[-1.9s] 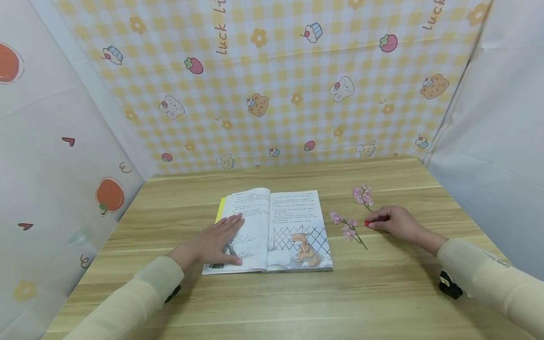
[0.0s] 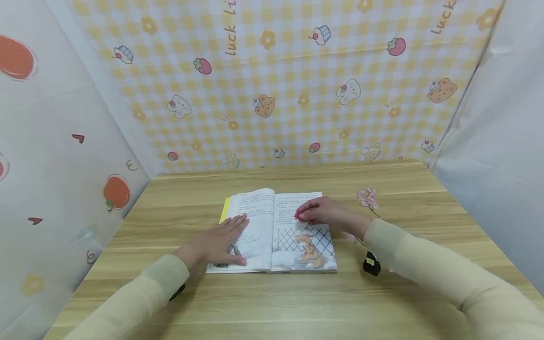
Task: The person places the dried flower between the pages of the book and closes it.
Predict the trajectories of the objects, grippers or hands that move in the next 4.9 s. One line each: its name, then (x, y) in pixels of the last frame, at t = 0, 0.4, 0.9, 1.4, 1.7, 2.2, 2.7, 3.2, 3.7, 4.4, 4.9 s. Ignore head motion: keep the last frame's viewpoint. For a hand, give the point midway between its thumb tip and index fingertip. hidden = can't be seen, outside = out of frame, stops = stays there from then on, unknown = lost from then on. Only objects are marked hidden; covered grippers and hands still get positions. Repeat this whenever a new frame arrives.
small red dried flower: (298, 216) (282, 223) stops
right hand: (296, 216) (280, 224) (276, 224) (279, 221) (286, 217) (303, 201) (305, 200) (307, 201) (305, 197) (320, 194) (312, 204)

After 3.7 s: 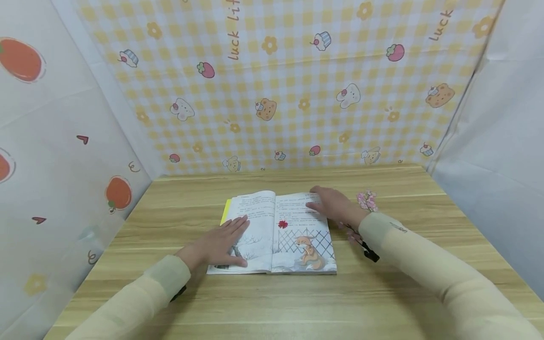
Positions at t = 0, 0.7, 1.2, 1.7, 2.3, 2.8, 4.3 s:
right hand: (306, 199) (320, 196) (312, 206) (288, 226) (265, 238) (260, 242) (257, 248)

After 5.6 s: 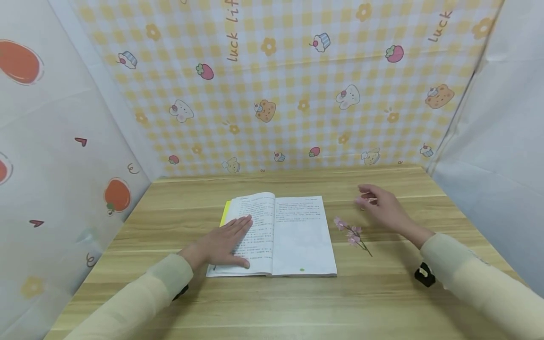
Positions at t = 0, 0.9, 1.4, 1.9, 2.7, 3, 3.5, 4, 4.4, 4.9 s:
dense pink dried flower sprig: (365, 200) (367, 202) (367, 203) (367, 203) (362, 200) (352, 199) (331, 203) (305, 213) (292, 216) (284, 222)
right hand: (356, 194) (371, 207) (369, 210) (371, 211) (368, 203) (358, 203) (335, 209) (310, 219) (296, 222) (287, 228)

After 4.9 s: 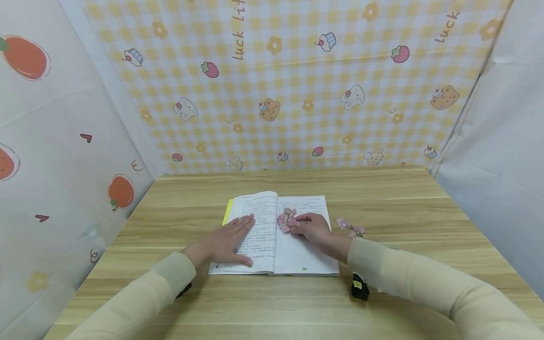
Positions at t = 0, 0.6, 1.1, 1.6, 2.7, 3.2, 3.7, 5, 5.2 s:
right hand: (290, 227) (288, 228) (295, 227) (309, 209) (311, 201) (312, 192) (323, 197) (277, 226) (271, 230)

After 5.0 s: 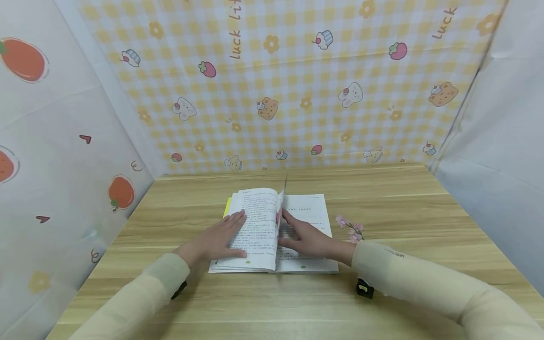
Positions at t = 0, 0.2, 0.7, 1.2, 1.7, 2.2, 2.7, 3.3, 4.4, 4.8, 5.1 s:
left hand: (243, 234) (238, 221) (223, 199) (232, 199) (254, 234) unknown
right hand: (276, 225) (270, 229) (261, 237) (255, 242) unknown

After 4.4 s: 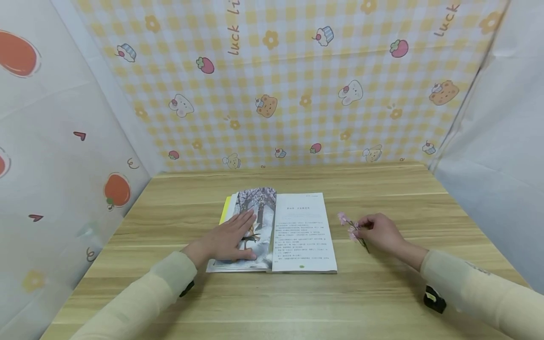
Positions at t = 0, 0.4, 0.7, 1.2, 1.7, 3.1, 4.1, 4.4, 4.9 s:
slender pink dried flower sprig: (353, 229) (352, 232) (352, 232) (348, 225) (345, 220) (286, 223) (283, 224) stops
right hand: (354, 233) (353, 230) (354, 231) (352, 222) (347, 214) (289, 219) (288, 222) (299, 220) (316, 220)

